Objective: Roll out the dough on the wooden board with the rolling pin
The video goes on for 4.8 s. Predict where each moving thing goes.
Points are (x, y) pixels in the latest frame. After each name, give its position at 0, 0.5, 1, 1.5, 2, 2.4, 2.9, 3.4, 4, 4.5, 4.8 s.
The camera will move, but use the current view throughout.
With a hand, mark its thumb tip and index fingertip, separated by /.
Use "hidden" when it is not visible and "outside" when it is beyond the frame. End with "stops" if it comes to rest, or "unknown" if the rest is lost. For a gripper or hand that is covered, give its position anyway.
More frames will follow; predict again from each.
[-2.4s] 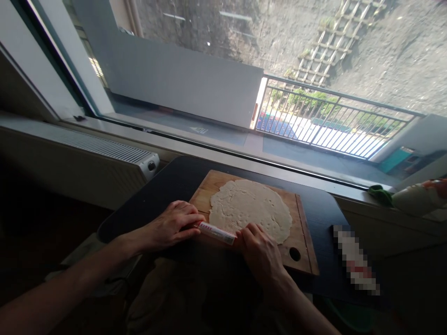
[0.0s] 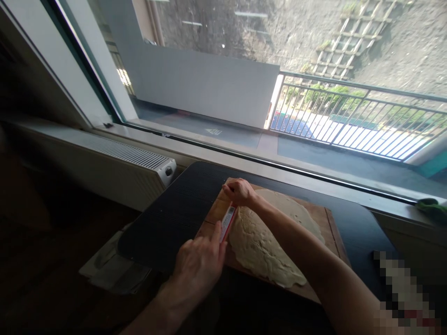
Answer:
thin rolling pin with red and white label: (226, 222) (226, 213) (233, 197) (245, 193) (256, 184) (263, 182) (269, 188) (274, 185) (290, 191) (295, 190) (322, 211)
left hand: (221, 241)/(218, 223) (223, 228)/(221, 214) (225, 209)/(226, 198) (235, 198)/(237, 190) (244, 187)/(247, 181) (250, 185)/(253, 180) (257, 187)/(260, 181) (262, 187)/(266, 182) (277, 191)/(281, 186) (282, 190)/(287, 186) (309, 202)/(310, 203)
right hand: (222, 186)/(229, 196) (228, 179)/(235, 190) (242, 171)/(244, 181) (256, 170)/(258, 180) (270, 177)/(271, 185) (277, 179)/(278, 187) (282, 182)/(284, 189) (288, 184)/(290, 191) (306, 191)/(307, 199) (312, 192)/(316, 198) (337, 216)/(341, 223)

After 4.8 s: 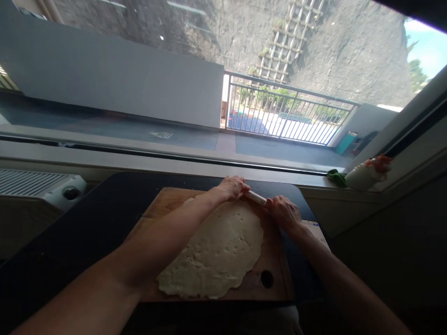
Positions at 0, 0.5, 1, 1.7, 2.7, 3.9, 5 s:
thin rolling pin with red and white label: (257, 198) (257, 204) (260, 212) (266, 219) (261, 217) (259, 214) (262, 206)
left hand: (245, 193)/(248, 194) (246, 197)/(248, 199) (255, 200)/(255, 205) (264, 205)/(265, 208) (261, 203)/(261, 206) (166, 199)/(173, 190) (179, 209)/(182, 199)
right hand: (268, 200)/(273, 205) (267, 212)/(271, 216) (266, 229)/(267, 229) (265, 240)/(268, 237) (259, 239)/(264, 237) (259, 234)/(263, 232) (256, 219)/(261, 219)

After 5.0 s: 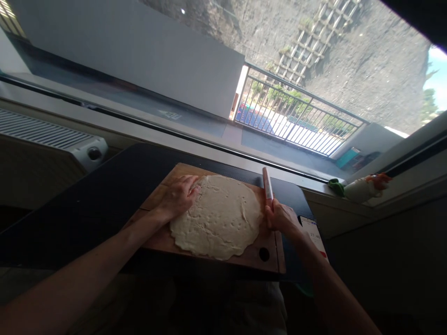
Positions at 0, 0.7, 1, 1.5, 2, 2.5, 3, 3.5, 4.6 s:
thin rolling pin with red and white label: (270, 197) (260, 183) (258, 180) (259, 195) (267, 207) (264, 196) (262, 190) (256, 186) (240, 214)
left hand: (197, 186)/(199, 178) (196, 184)/(199, 178) (196, 184)/(198, 178) (197, 185)/(200, 178) (197, 185)/(199, 177) (198, 185)/(200, 177) (198, 186)/(201, 178) (199, 187)/(201, 179) (176, 194)/(180, 189)
right hand: (263, 207)/(266, 209) (258, 192)/(261, 191) (255, 187)/(258, 182) (262, 207)/(267, 195) (262, 214)/(270, 202) (263, 208)/(270, 197) (259, 198)/(263, 193) (260, 197)/(263, 195) (264, 233)/(255, 219)

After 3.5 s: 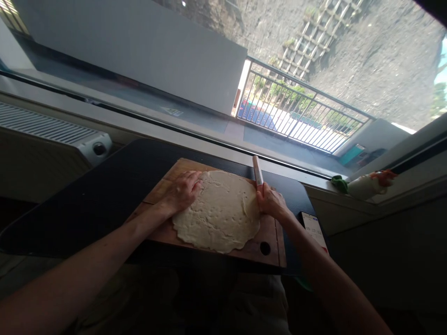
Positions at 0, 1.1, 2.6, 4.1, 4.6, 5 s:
thin rolling pin with red and white label: (259, 182) (244, 210) (225, 205) (225, 193) (227, 187) (224, 187)
left hand: (203, 183)/(205, 175) (181, 189)/(185, 185) (213, 173)/(213, 160) (212, 166)/(211, 158) (224, 157)/(221, 154) (217, 164)/(215, 159)
right hand: (263, 193)/(266, 192) (268, 229)/(259, 215) (253, 224)/(245, 212) (244, 204)/(240, 193) (242, 195)/(244, 190) (241, 195)/(244, 185)

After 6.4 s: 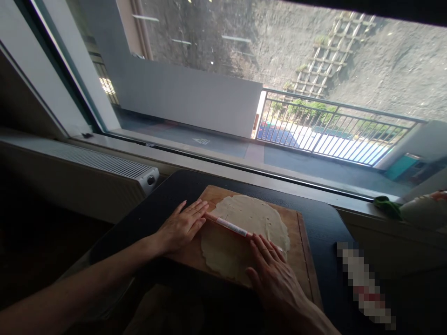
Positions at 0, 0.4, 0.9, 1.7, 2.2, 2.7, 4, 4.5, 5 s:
thin rolling pin with red and white label: (235, 229) (243, 218) (262, 208) (277, 206) (273, 200) (276, 181) (248, 165) (251, 161) (254, 162)
left hand: (206, 217)/(212, 204) (229, 195)/(229, 188) (242, 195)/(243, 188) (221, 202)/(222, 196) stops
right hand: (252, 263)/(251, 236) (266, 230)/(258, 225) (282, 227)/(272, 214) (295, 222)/(290, 215) (292, 212)/(292, 211) (285, 171)/(287, 166) (242, 156)/(246, 161) (243, 155)/(248, 160) (246, 155)/(251, 159)

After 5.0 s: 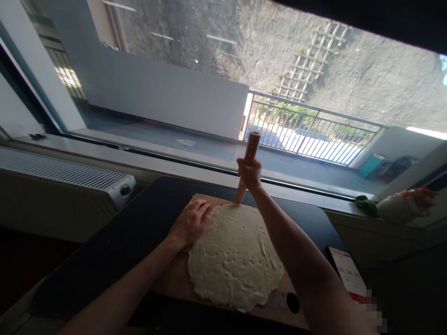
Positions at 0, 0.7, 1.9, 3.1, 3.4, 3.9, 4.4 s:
thin rolling pin with red and white label: (247, 169) (249, 171) (298, 191) (310, 285) (309, 288) (307, 284) (308, 306)
left hand: (211, 213)/(213, 207) (212, 213)/(213, 206) (213, 213)/(213, 206) (277, 247)/(281, 234) stops
right hand: (239, 161)/(244, 166) (243, 160)/(248, 164) (285, 180)/(289, 185) (309, 288)/(307, 263) (302, 289)/(304, 265) (302, 283)/(301, 261) (307, 308)/(305, 276)

